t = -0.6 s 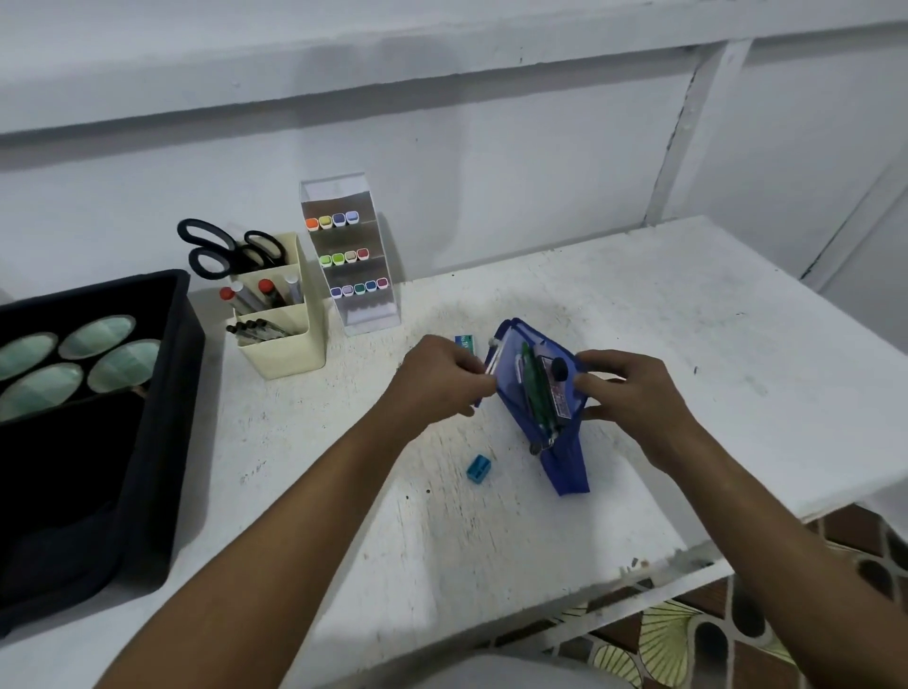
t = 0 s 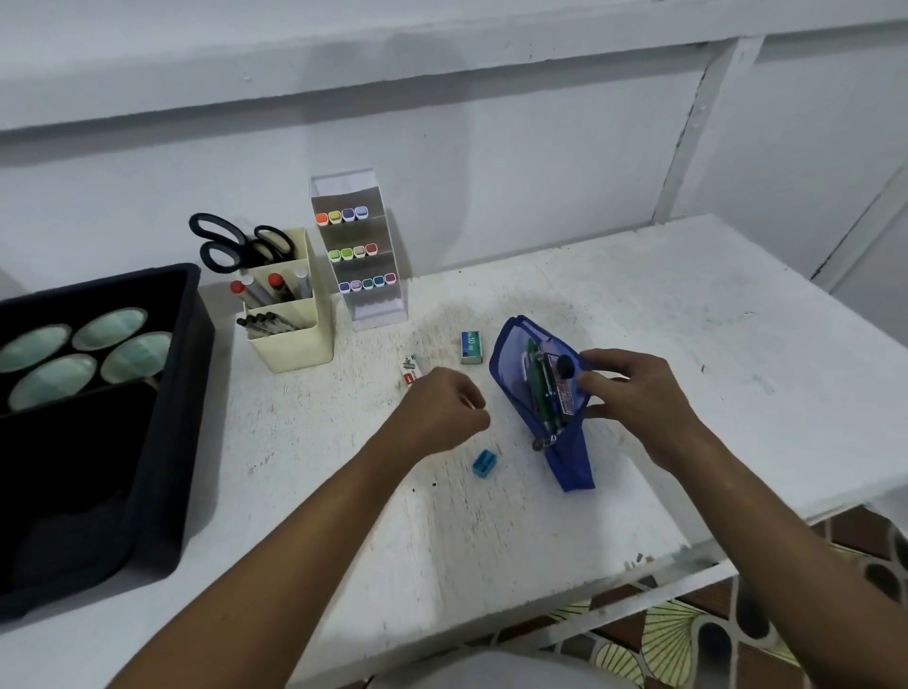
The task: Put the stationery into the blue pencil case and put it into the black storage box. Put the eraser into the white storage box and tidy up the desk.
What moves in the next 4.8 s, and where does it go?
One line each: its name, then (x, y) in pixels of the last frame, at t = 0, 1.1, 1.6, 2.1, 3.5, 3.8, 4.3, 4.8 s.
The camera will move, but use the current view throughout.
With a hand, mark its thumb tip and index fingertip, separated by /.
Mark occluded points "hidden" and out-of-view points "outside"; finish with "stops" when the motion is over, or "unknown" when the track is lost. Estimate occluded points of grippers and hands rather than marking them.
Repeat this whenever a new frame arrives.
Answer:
blue pencil case: (546, 399) (550, 398) (566, 386) (581, 350) (4, 479) (17, 509) (14, 510) (38, 499)
left hand: (488, 411)/(484, 403) (518, 373)/(499, 361) (556, 380)/(542, 375) (587, 341)/(588, 363) outside outside outside (61, 427)/(77, 382)
right hand: (580, 376)/(572, 358) (587, 380)/(595, 371) (572, 455)/(588, 417) (608, 374)/(605, 357) (50, 453)/(75, 388) (89, 505)/(96, 440) (47, 511)/(62, 490) (83, 415)/(79, 383)

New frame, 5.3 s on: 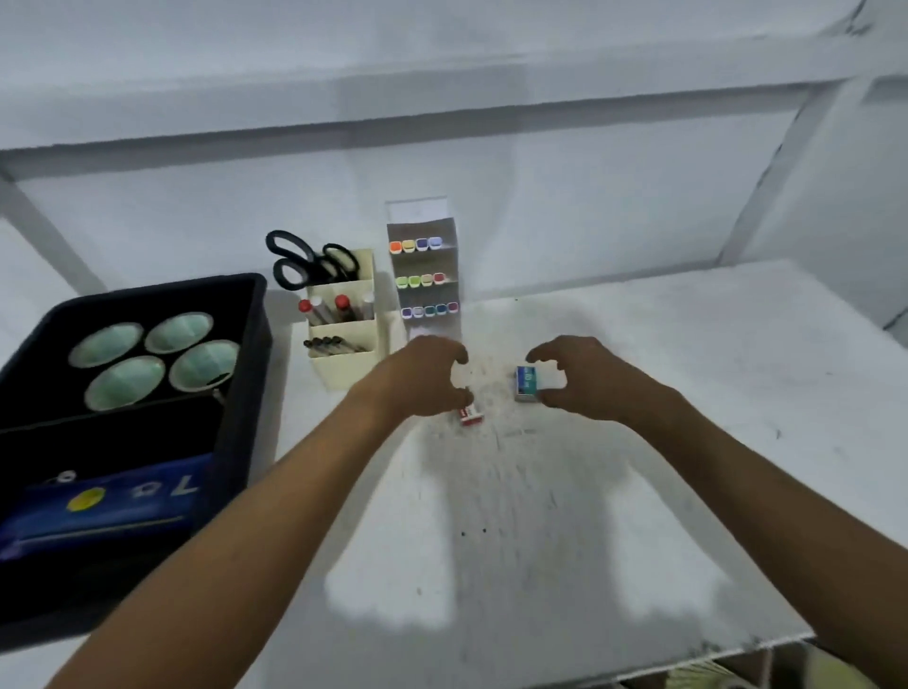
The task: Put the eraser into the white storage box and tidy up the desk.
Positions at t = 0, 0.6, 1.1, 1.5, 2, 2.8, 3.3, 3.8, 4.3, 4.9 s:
red and white eraser: (468, 412) (451, 405) (439, 396) (418, 336) (421, 337) (415, 332) stops
blue and green eraser: (526, 382) (509, 394) (487, 386) (445, 327) (440, 332) stops
white tiered marker storage box: (424, 274) (424, 274) (424, 274) (424, 274) (424, 274) (424, 274) (424, 270) (423, 271) (403, 278) (393, 282)
left hand: (475, 395)/(466, 354) (461, 430)/(441, 408) (448, 407)/(431, 390) (424, 341)/(418, 335) (420, 337)/(428, 334) (418, 355)/(422, 344) (280, 295)/(291, 310) (289, 321)/(294, 325) (307, 331)/(315, 340) (115, 337)/(106, 320)
right hand: (534, 395)/(527, 358) (505, 417)/(498, 374) (488, 397)/(494, 381) (448, 342)/(446, 326) (454, 336)/(441, 323) (454, 337)/(442, 325) (443, 309)/(443, 284) (444, 310)/(444, 284) (433, 317)/(429, 295) (242, 364)/(270, 366)

